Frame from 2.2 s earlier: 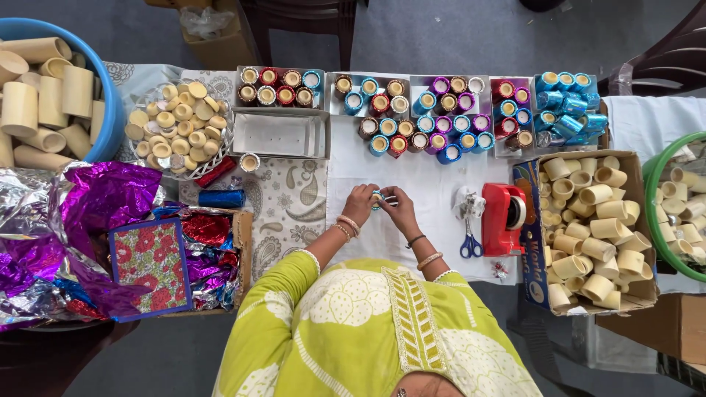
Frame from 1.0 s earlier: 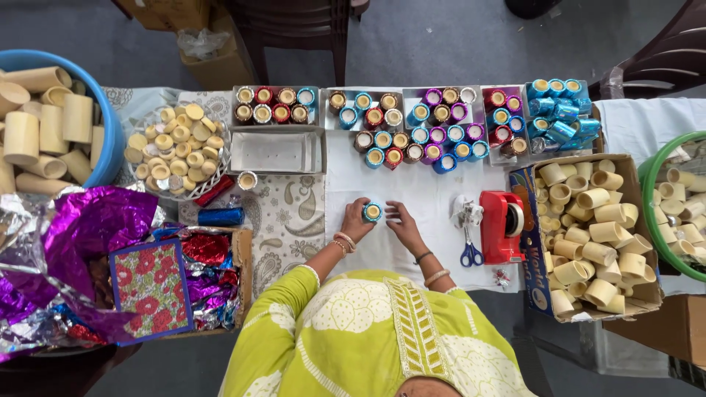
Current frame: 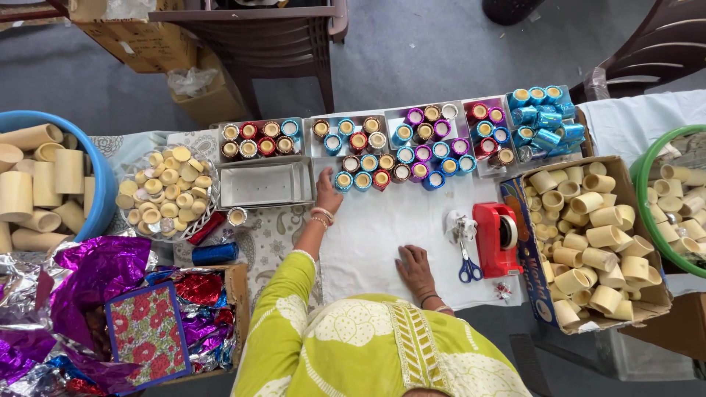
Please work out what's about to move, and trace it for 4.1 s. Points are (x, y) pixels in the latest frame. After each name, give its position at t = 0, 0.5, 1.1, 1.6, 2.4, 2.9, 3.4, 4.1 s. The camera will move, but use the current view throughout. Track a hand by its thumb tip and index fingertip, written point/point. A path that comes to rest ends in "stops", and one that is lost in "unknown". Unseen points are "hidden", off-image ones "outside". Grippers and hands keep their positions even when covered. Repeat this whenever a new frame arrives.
short bamboo cylinder: hidden hidden hidden (606, 267) (385, 259) (397, 255) (407, 270) (403, 255)
crumpled grey-white rag: (459, 226) (459, 226) (459, 226) (459, 226) (456, 226) (396, 245) (401, 255) (407, 250)
left hand: (341, 194)/(335, 168) (362, 280)/(364, 251) (357, 283)/(359, 253) (358, 279)/(361, 249) (383, 265)/(378, 247) (392, 253)/(385, 231) (388, 253)/(391, 241) (390, 229)/(395, 224)
right hand: (397, 261)/(400, 246) (399, 259)/(403, 245) (475, 246)/(474, 238) (554, 259)/(572, 254) (446, 231)/(442, 213) (395, 248)/(394, 237) (399, 256)/(400, 244) (405, 247)/(405, 230)

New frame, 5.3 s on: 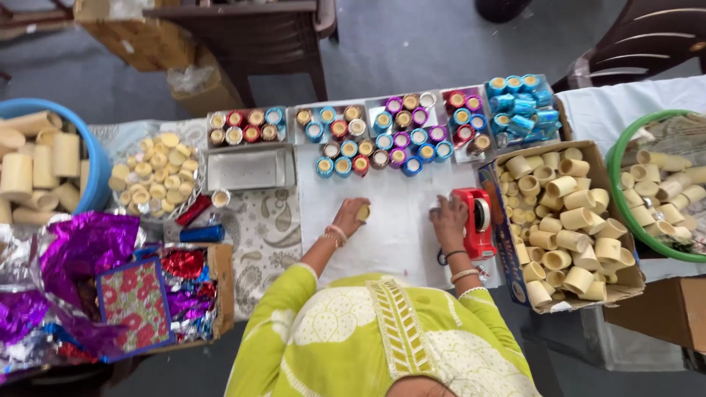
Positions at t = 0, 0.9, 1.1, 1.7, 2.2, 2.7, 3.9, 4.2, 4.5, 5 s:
red and silver foil sheet: (184, 264) (184, 264) (184, 264) (179, 245) (179, 253) (250, 245) (276, 244) (286, 228) (307, 214) (344, 211)
left hand: (366, 223)/(368, 203) (296, 283)/(296, 275) (245, 289)/(246, 280) (171, 254)/(172, 256) (171, 259)/(172, 253) (242, 256)/(225, 244) (253, 260)/(235, 250) (264, 259)/(262, 238) (303, 243)/(285, 216) (335, 232)/(331, 220)
right hand: (434, 214)/(438, 196) (389, 255)/(394, 251) (390, 259)/(393, 256) (394, 246)/(395, 247) (352, 235)/(355, 233) (266, 229)/(257, 226) (284, 210)/(288, 220) (314, 201)/(307, 202) (321, 226)/(325, 209) (355, 211)/(351, 208)

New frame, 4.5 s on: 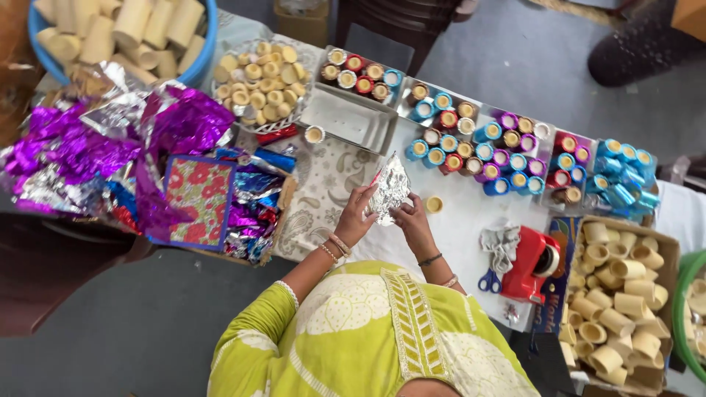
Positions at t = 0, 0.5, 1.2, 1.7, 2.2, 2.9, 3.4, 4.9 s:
short bamboo cylinder: (434, 204) (434, 204) (434, 204) (439, 208) (411, 215) stops
red and silver foil sheet: (389, 191) (419, 203) (404, 215) (402, 216) (402, 216) (404, 215) (404, 213) (409, 206)
left hand: (377, 216)/(377, 184) (407, 219)/(408, 206) (384, 219)/(398, 204) (386, 225)/(395, 203) (388, 225)/(397, 203) (389, 224)/(395, 202) (389, 225)/(391, 207) (398, 216)/(403, 212)
right hand: (395, 208)/(403, 193) (429, 208)/(426, 203) (439, 224)/(453, 208) (440, 212)/(454, 197) (411, 221)/(423, 204) (405, 225)/(403, 201) (408, 224)/(407, 208) (410, 211)/(408, 203)

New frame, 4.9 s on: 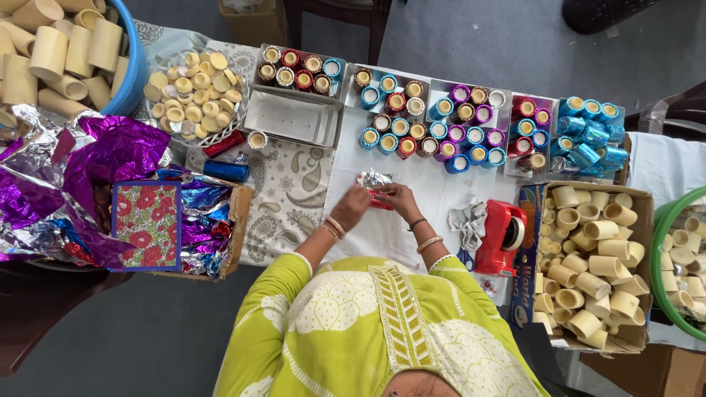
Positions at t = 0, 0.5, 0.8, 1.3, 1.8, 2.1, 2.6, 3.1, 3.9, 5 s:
left hand: (365, 202)/(369, 197) (364, 205)/(375, 195) (364, 207)/(376, 197) (364, 211)/(375, 200) (366, 210)/(368, 200) (367, 211)/(368, 201) (366, 204)/(368, 196) (365, 207)/(367, 199) (366, 209)/(366, 183) (366, 196)/(368, 191)
right hand: (377, 195)/(376, 188) (380, 191)/(380, 190) (383, 182)/(381, 173) (375, 188)/(374, 178) (370, 184)/(370, 170) (373, 185)/(372, 173) (382, 184)/(379, 173) (371, 185)/(369, 172) (374, 198)/(369, 194) (376, 200)/(375, 195)

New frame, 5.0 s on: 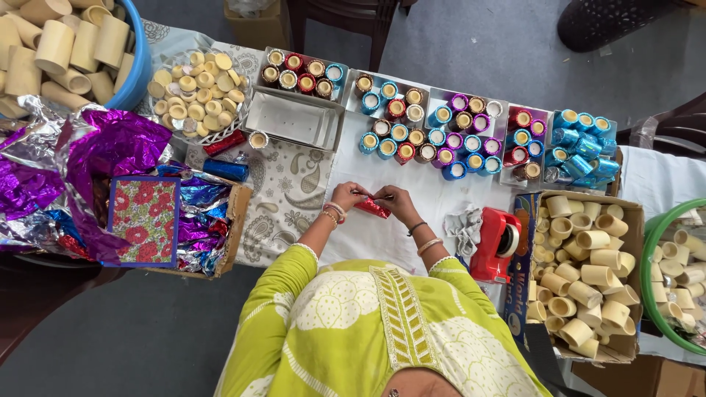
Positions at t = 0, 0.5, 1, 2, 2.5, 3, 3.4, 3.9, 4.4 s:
left hand: (365, 198)/(367, 192) (365, 200)/(368, 195) (362, 200)/(364, 197) (345, 210)/(360, 202) (364, 200)/(369, 191) (364, 210)/(368, 190) (372, 219)/(371, 194) (376, 217)/(380, 197) (377, 206)/(376, 198)
right hand: (376, 202)/(375, 196) (376, 203)/(376, 199) (378, 204)/(376, 201) (382, 210)/(373, 200) (380, 205)/(385, 202) (380, 216)/(385, 205) (389, 215)/(396, 194) (385, 205)/(388, 197) (384, 199)/(387, 193)

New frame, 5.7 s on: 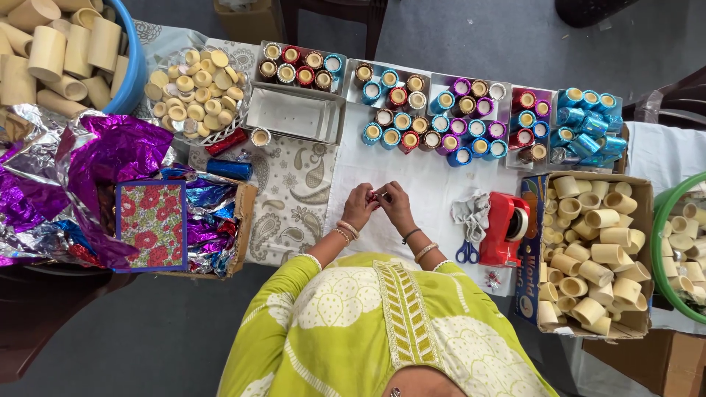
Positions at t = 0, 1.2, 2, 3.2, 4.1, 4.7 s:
short bamboo cylinder: (374, 198) (374, 198) (393, 181) stops
red and silver foil sheet: (374, 197) (374, 198) (393, 181) stops
left hand: (376, 202)/(371, 188) (370, 212)/(374, 199) (390, 190)/(394, 177) (376, 190)/(394, 178) (378, 194)/(394, 181) (381, 197)/(396, 183)
right hand: (378, 197)/(377, 193) (385, 213)/(376, 199) (406, 197)/(394, 180) (519, 249)/(524, 251) (521, 265)/(526, 268) (470, 264)/(469, 262)

